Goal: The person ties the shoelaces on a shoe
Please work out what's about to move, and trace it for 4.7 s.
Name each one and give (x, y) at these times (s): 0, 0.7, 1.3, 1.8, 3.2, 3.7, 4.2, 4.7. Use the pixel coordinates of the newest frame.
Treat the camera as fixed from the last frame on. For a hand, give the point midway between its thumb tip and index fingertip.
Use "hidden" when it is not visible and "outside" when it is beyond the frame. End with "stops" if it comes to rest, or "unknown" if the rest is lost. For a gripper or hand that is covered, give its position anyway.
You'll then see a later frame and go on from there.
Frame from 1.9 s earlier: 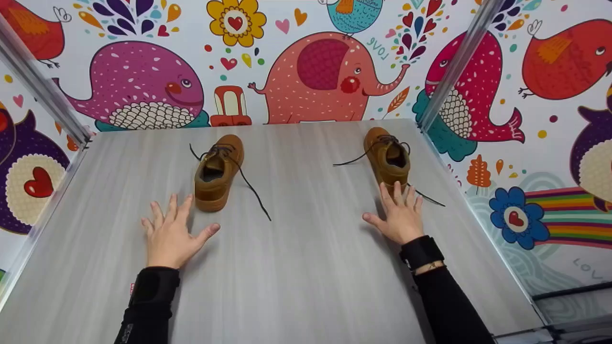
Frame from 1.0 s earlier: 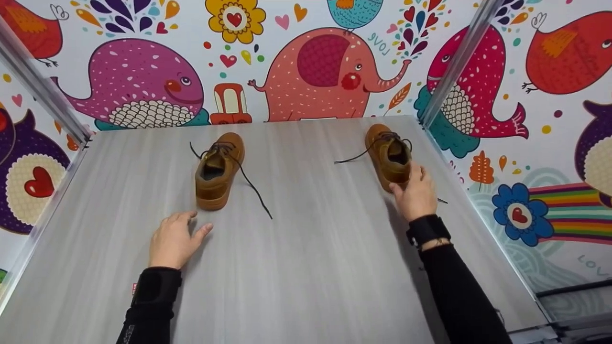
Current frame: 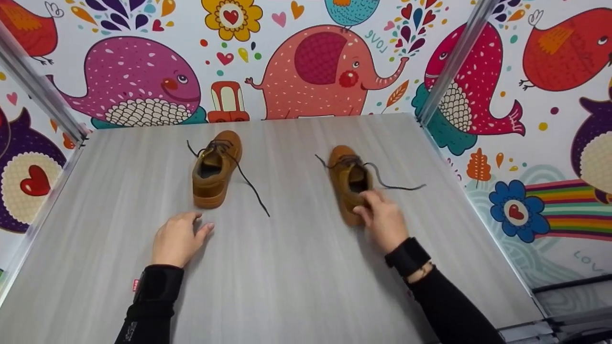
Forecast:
brown lace-up shoe: (350, 184) (308, 230) stops
left hand: (205, 225) (284, 233) (301, 205) (311, 211) (315, 214) (318, 213) (286, 208) (279, 214)
right hand: (356, 206) (324, 240) (331, 199) (318, 188) (328, 216) (329, 215) (334, 210) (332, 209)

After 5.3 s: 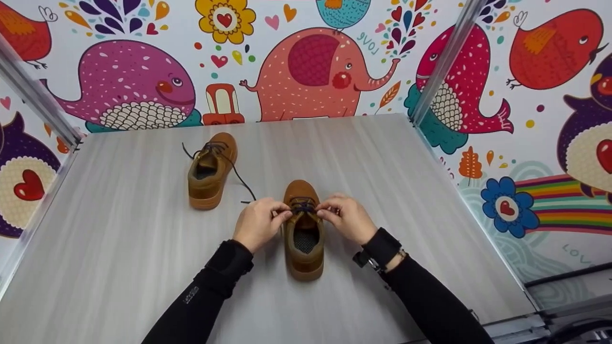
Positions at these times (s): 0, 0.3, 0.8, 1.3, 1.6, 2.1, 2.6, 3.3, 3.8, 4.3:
left hand: (290, 217) (282, 217) (275, 217) (280, 209) (289, 193) (308, 196) (313, 198) (308, 197) stops
right hand: (316, 215) (326, 211) (335, 215) (335, 211) (334, 198) (321, 179) (311, 179) (311, 189) (319, 191) (320, 196)

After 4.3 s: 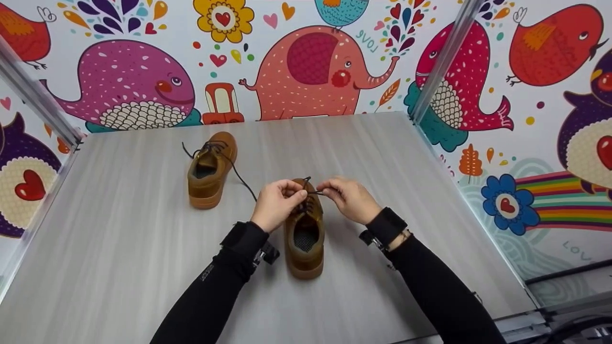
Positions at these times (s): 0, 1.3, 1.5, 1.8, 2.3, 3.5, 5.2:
left hand: (304, 197) (305, 199) (310, 199) (317, 202) (305, 192) (292, 190) (304, 195)
right hand: (319, 194) (318, 196) (316, 194) (306, 175) (311, 194) (319, 187) (313, 192)

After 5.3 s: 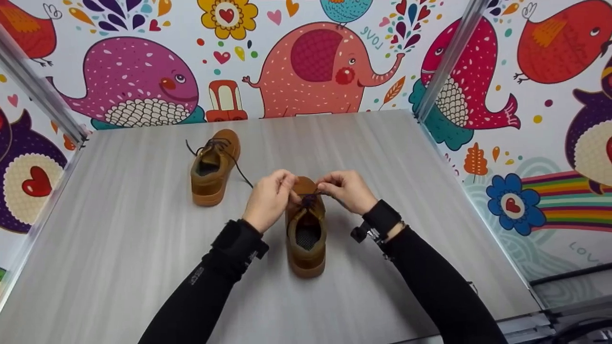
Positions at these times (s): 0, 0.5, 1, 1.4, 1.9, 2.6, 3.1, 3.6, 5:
left hand: (304, 191) (315, 198) (310, 197) stops
right hand: (316, 190) (315, 187) (315, 216) (316, 220) (322, 214) (303, 227) (299, 230) (291, 228) (303, 213)

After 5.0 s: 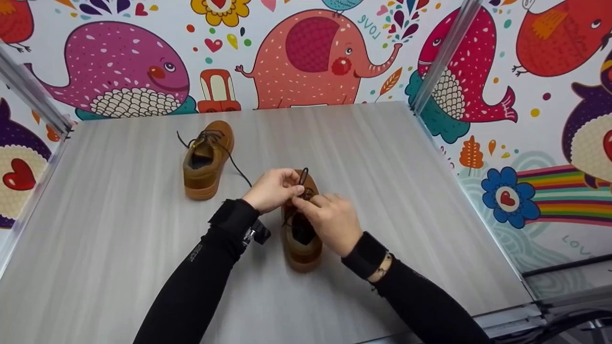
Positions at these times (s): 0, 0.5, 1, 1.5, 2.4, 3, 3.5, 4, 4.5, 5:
left hand: (304, 192) (304, 197) (304, 194) (303, 195) (308, 192) (308, 195) (307, 192) (309, 192) (308, 194) (305, 205)
right hand: (299, 208) (302, 211) (300, 219) (288, 215) (295, 220) (306, 207) (309, 198) (303, 207) (301, 199) (309, 214)

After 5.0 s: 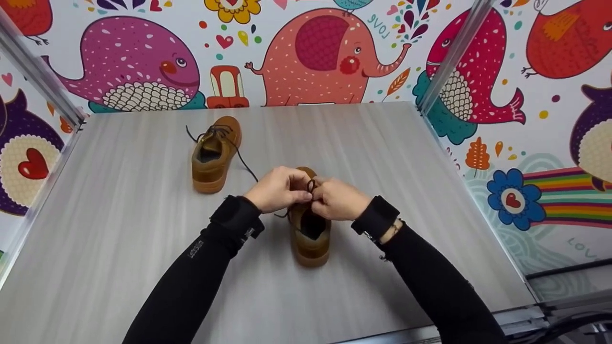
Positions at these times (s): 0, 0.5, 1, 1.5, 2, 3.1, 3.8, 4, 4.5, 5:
left hand: (311, 200) (300, 198) (291, 194) (279, 202) (289, 213) (308, 183) (301, 195) (302, 191) (297, 186) (293, 193)
right hand: (315, 209) (325, 184) (346, 166) (351, 186) (328, 210) (339, 201) (309, 184) (312, 194) (323, 188) (327, 188)

